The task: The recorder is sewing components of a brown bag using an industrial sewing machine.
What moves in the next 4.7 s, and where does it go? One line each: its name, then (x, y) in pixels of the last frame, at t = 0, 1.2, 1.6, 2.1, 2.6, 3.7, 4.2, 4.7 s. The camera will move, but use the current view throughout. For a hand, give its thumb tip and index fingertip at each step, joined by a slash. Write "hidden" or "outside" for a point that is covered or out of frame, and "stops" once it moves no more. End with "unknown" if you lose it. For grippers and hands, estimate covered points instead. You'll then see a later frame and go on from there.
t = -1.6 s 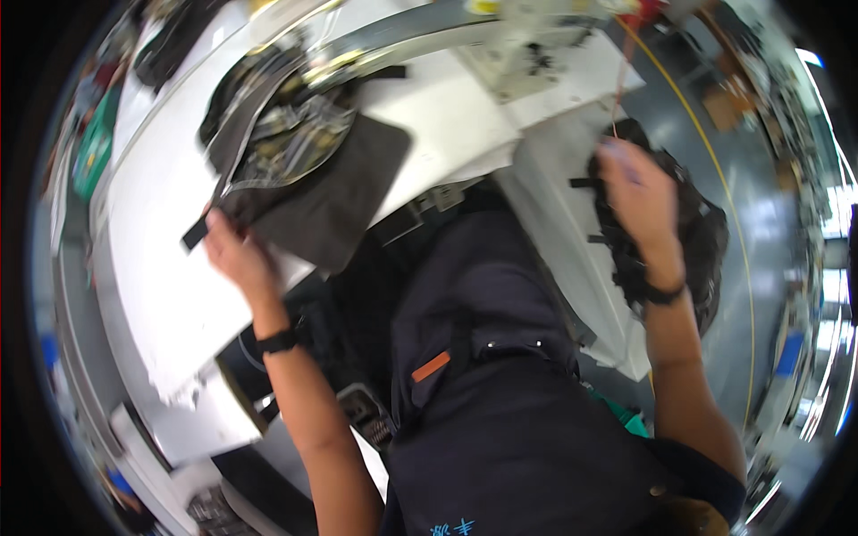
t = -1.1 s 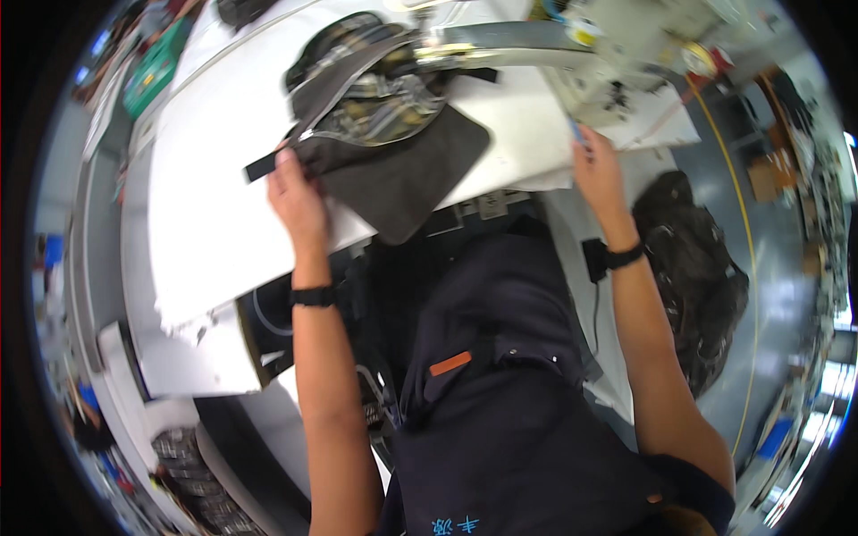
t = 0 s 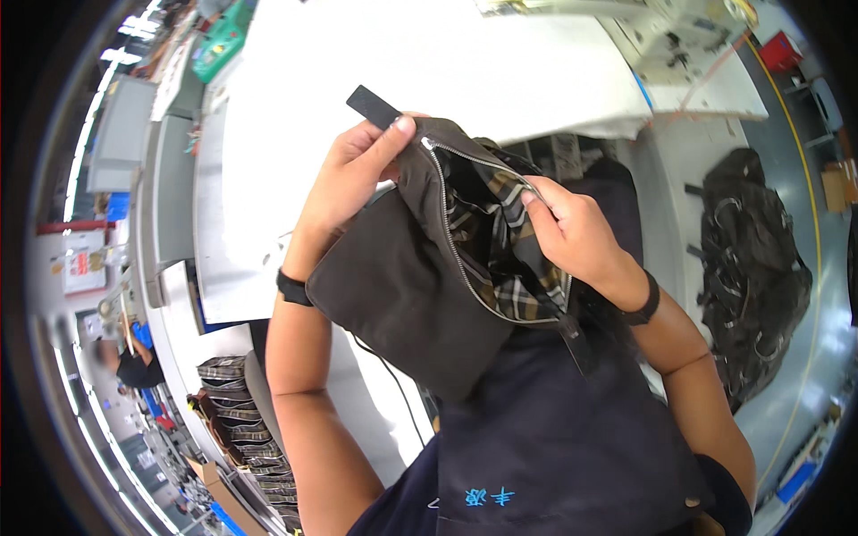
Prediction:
brown zippered bag with plaid lining: (442, 248) (461, 262) (468, 265) (473, 265) (473, 268) (478, 245) (479, 242) (481, 238)
left hand: (408, 121)/(418, 131) (418, 167)/(420, 195) (441, 211)/(440, 196) (442, 224)/(449, 196) (444, 219)/(449, 200) (442, 153)/(444, 194) (446, 155)/(452, 176) (446, 160)/(451, 174)
right hand: (526, 197)/(517, 181) (461, 233)/(477, 247) (465, 234)/(478, 250) (460, 242)/(476, 260) (461, 246)/(478, 268) (518, 181)/(479, 185) (512, 177)/(467, 192) (505, 188)/(472, 199)

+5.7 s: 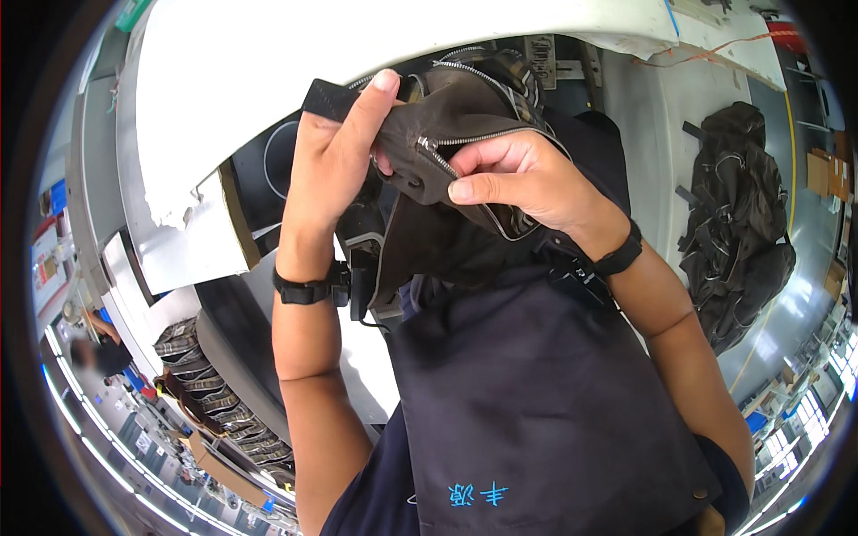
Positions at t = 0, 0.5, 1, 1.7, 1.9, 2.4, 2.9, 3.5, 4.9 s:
brown zippered bag with plaid lining: (453, 172) (459, 175) (462, 171) (454, 159) (467, 155) (478, 156) (468, 157) (409, 165) (411, 193)
left hand: (391, 75)/(406, 115) (394, 65)/(402, 115) (418, 76)/(401, 124) (347, 65)/(349, 115) (368, 71)/(367, 112) (371, 81)/(375, 110) (356, 78)/(359, 103) (239, 120)/(256, 138) (335, 131)/(342, 113)
right hand: (459, 190)/(437, 183) (447, 131)/(415, 122) (452, 126)/(440, 128) (516, 162)/(510, 171) (524, 159)/(526, 157) (521, 161)/(522, 148) (534, 162)/(537, 149) (555, 148)/(550, 176) (553, 258)/(554, 262)

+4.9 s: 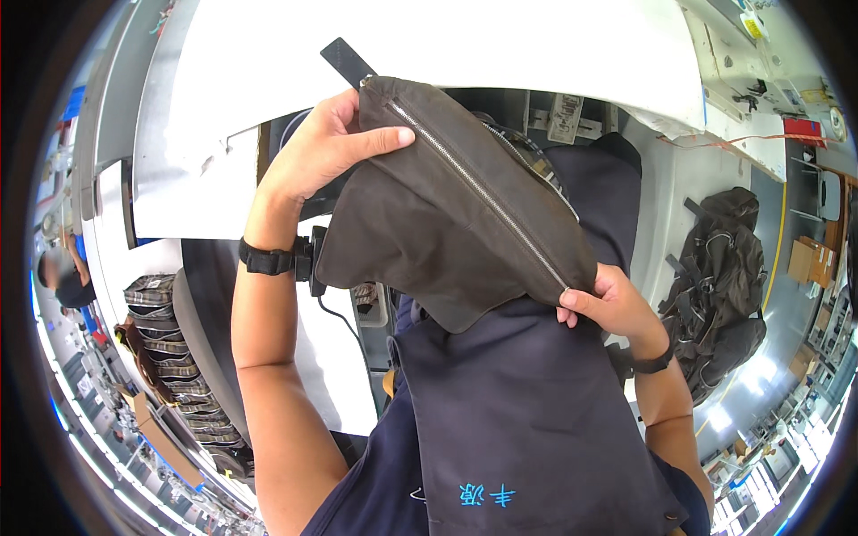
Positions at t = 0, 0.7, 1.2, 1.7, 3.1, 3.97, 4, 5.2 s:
brown zippered bag with plaid lining: (456, 208) (458, 204) (475, 195) (492, 181) (509, 165) (496, 160) (496, 160) (512, 182)
left hand: (408, 129)/(410, 113) (392, 82)/(375, 116) (398, 64)/(420, 81) (406, 75)/(405, 65) (591, 276)/(591, 259) (587, 277)/(579, 269) (587, 277)/(578, 270) (434, 54)/(432, 93)
right hand: (562, 295)/(560, 299) (564, 291)/(562, 299) (575, 272)/(568, 284) (624, 241)/(595, 264) (624, 267)/(593, 275) (614, 251)/(600, 286) (614, 252)/(600, 286) (579, 299)/(583, 308)

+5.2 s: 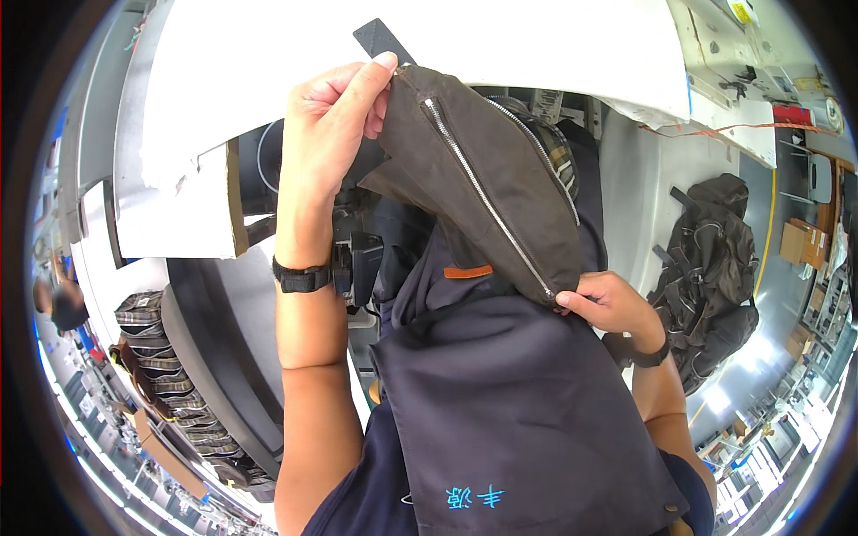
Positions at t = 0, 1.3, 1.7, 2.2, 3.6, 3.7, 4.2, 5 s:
brown zippered bag with plaid lining: (483, 185) (493, 171) (490, 167) stops
left hand: (390, 58)/(391, 99) (448, 95)/(434, 75) (454, 94)/(438, 74) (451, 91)/(434, 72) (448, 91)/(430, 74) (447, 89)/(428, 70) stops
right hand: (561, 299)/(566, 307) (740, 375)/(697, 358) unknown

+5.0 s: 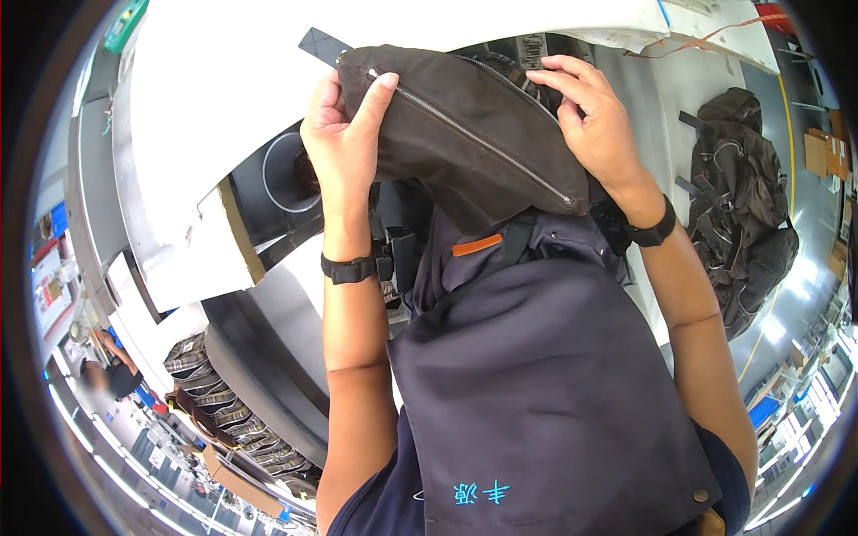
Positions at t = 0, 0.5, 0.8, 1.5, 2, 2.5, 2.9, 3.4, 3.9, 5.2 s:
brown zippered bag with plaid lining: (466, 134) (470, 134) (470, 135) (461, 132) (466, 131) (465, 124) (473, 130) (499, 143) (475, 140) (510, 151)
left hand: (390, 76)/(373, 62) (386, 78)/(370, 61) (383, 75)/(369, 63) (327, 86)/(339, 88) (557, 229)/(564, 217) (576, 227)/(563, 215) (555, 216)/(557, 208) (401, 91)/(422, 76) (375, 74)/(350, 36) (422, 102)/(381, 44)
right hand: (569, 103)/(536, 74) (567, 100)/(532, 72) (549, 108)/(553, 84) (564, 163)/(554, 196) (574, 170)/(565, 214) (580, 170)/(582, 208) (590, 184)/(580, 223) (585, 191)/(578, 232) (575, 199)/(568, 240) (471, 113)/(447, 61)

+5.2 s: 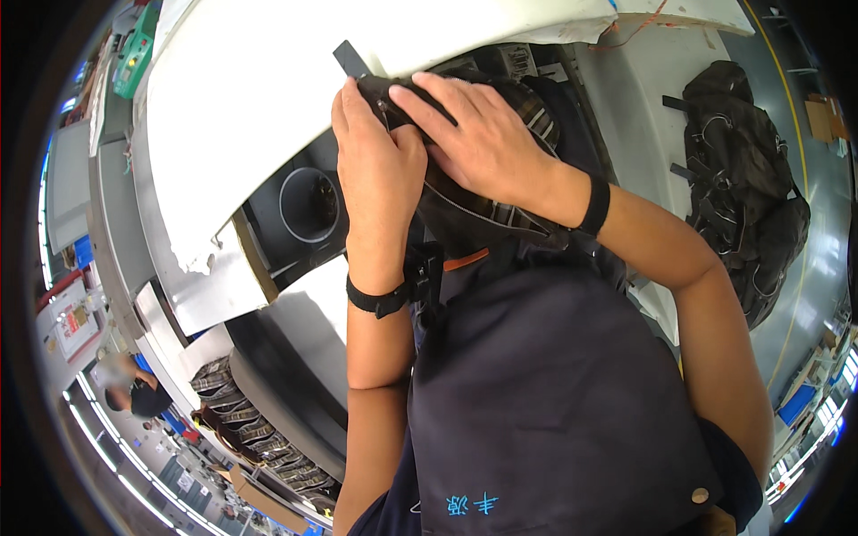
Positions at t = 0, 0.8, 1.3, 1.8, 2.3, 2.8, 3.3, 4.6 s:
brown zippered bag with plaid lining: (476, 161) (493, 180) (496, 194) (488, 188) (493, 191) (492, 191) (492, 191) (418, 167)
left hand: (391, 129)/(349, 83) (407, 126)/(411, 104) (410, 166)/(441, 156) (426, 178)/(451, 171) (429, 181)/(451, 177) (426, 183)/(449, 177) (427, 184)/(448, 178) (377, 173)/(310, 114)
right hand: (438, 132)/(402, 90) (453, 83)/(438, 71) (469, 114)/(447, 126) (469, 120)/(448, 131) (463, 128)/(444, 136) (460, 130)/(441, 138) (462, 132)/(443, 140) (460, 188)/(421, 164)

